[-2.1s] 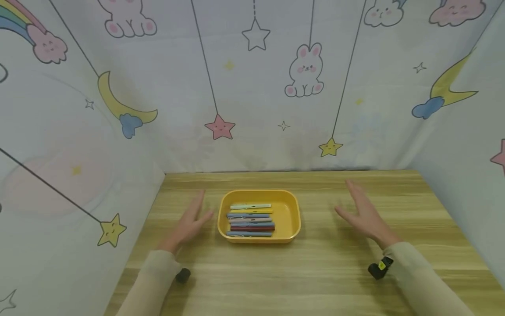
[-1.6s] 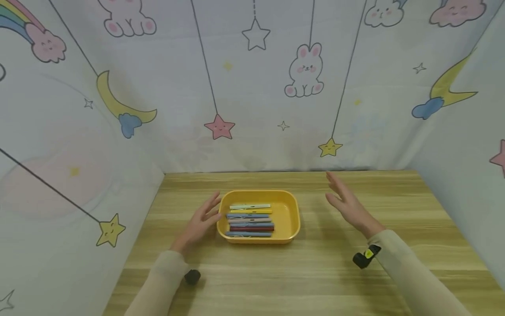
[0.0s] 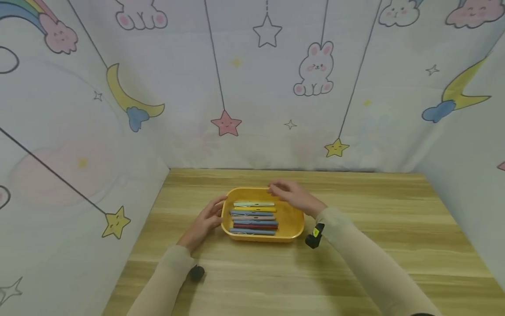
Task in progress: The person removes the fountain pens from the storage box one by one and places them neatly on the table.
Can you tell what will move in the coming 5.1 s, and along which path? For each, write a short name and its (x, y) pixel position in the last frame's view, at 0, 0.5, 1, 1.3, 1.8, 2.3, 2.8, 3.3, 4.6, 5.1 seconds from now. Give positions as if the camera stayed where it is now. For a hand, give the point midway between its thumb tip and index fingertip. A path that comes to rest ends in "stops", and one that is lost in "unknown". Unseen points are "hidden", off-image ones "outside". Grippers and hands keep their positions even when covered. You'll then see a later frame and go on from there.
pale green fountain pen: (254, 204) (254, 204) (254, 204) (254, 204) (254, 204) (255, 204) (257, 205) (263, 203) (284, 196) (298, 192)
right hand: (265, 186) (256, 193) (255, 199) (256, 200) (260, 201) (258, 207) (263, 202) (266, 198) (287, 192) (302, 190)

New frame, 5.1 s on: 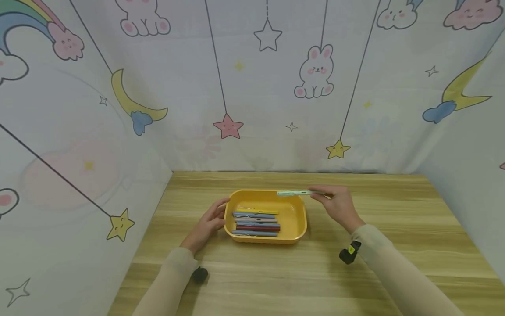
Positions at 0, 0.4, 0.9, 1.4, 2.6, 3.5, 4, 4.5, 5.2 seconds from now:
pale green fountain pen: (300, 193) (315, 190) (334, 192) (337, 200) stops
right hand: (304, 191) (320, 190) (336, 191) (338, 196) (336, 199) (338, 199) (338, 193) (320, 188) (289, 192)

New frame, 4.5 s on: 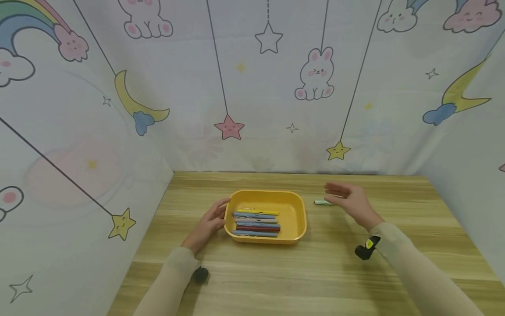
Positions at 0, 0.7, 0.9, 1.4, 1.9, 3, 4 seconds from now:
right hand: (320, 189) (289, 193) (281, 195) (267, 197) (263, 204) stops

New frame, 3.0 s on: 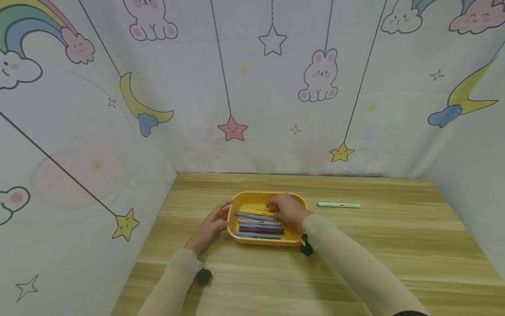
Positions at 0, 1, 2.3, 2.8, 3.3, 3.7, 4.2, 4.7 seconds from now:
yellow fountain pen: (260, 212) (263, 212) (269, 203) (274, 198) (279, 196) (287, 195) (301, 196) (317, 196)
right hand: (266, 210) (266, 208) (273, 198) (277, 196) (283, 195) (291, 194) (306, 196) (322, 196)

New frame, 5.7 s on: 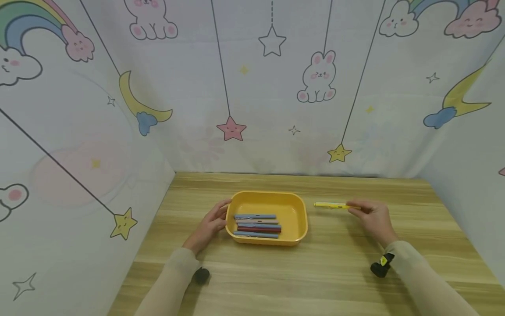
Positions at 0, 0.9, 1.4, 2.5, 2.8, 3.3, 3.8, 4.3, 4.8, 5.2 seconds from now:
right hand: (341, 205) (342, 212) (341, 213) (340, 212) (340, 212) (341, 211) (340, 204) (329, 200) (312, 198) (299, 197)

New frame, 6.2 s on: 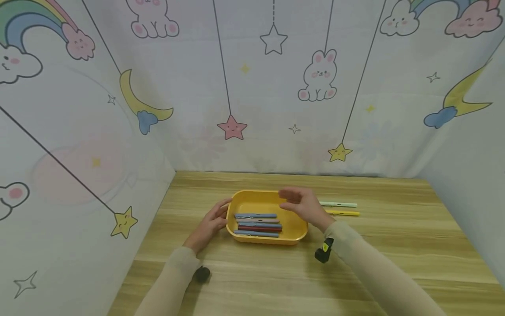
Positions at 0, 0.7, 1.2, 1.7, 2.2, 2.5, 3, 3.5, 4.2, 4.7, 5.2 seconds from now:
blue fountain pen: (256, 215) (256, 215) (256, 215) (255, 215) (256, 216) (256, 217) (257, 216) (259, 215) (262, 207) (267, 202) (278, 197)
right hand: (275, 197) (263, 206) (261, 208) (259, 213) (259, 214) (259, 215) (259, 214) (261, 210) (264, 202) (270, 198) (281, 194)

